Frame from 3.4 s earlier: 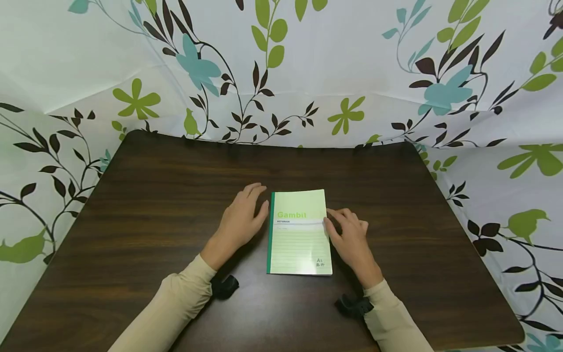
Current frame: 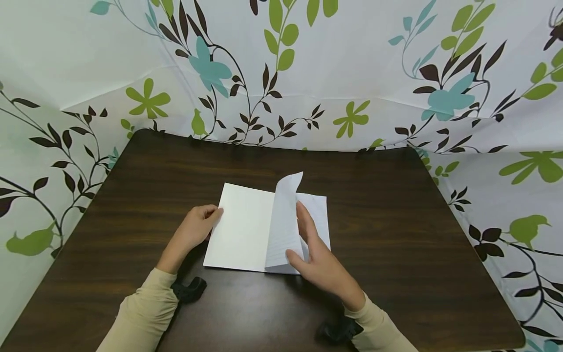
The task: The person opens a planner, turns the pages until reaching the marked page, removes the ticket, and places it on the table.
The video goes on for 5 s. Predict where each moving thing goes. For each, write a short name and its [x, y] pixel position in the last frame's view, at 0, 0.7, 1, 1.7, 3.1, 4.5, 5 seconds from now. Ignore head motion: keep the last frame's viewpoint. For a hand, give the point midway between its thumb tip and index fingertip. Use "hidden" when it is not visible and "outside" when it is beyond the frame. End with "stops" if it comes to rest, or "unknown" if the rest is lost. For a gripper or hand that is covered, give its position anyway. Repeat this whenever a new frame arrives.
right hand: [288, 228] [272, 231] [264, 236] [253, 247] [265, 243] [315, 216] [326, 205]

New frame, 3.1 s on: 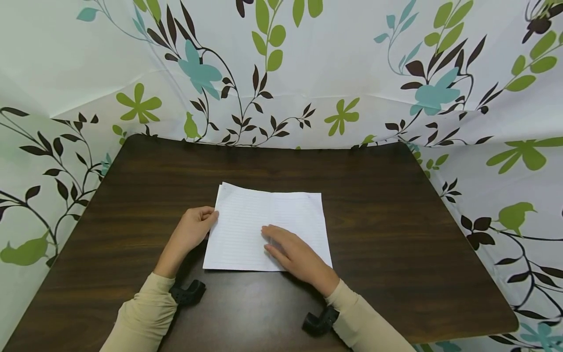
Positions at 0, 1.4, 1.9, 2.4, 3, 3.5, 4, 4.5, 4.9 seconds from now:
right hand: [261, 241] [310, 214] [320, 202] [314, 203] [313, 202] [299, 224] [281, 230] [259, 246] [251, 256]

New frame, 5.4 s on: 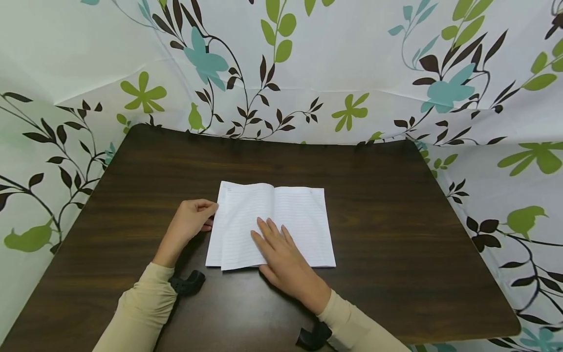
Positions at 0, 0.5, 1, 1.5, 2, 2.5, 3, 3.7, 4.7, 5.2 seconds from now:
right hand: [254, 250] [243, 253] [240, 256] [268, 229] [313, 212] [318, 210] [319, 207] [315, 205] [292, 234] [273, 241]

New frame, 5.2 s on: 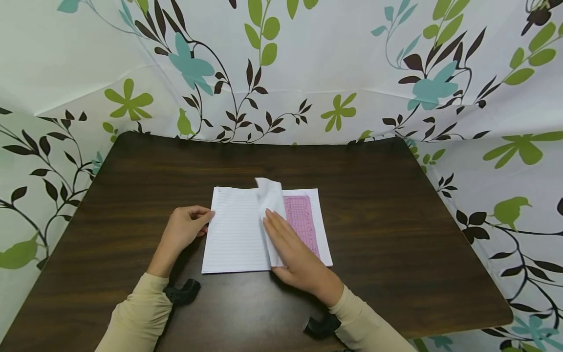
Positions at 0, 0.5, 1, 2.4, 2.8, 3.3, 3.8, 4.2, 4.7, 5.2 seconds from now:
pink paper ticket: [302, 225] [302, 225] [302, 225] [302, 225] [302, 225] [296, 227] [293, 234] [294, 232] [312, 224] [355, 221]
right hand: [266, 244] [263, 252] [261, 249] [238, 264] [273, 230] [305, 223] [308, 221] [303, 224] [324, 214] [370, 213]

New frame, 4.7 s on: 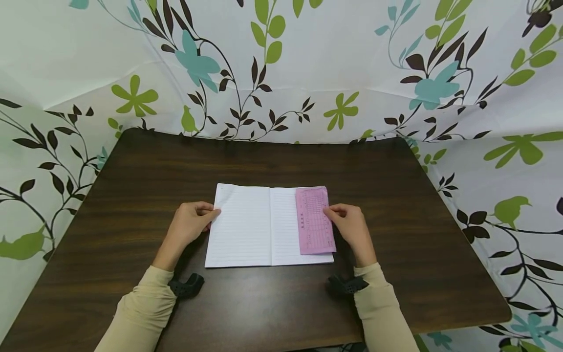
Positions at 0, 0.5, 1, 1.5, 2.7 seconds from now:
pink paper ticket: [315, 220] [357, 218] [363, 221] stops
right hand: [326, 211] [371, 212] [376, 215] [362, 202] [320, 206]

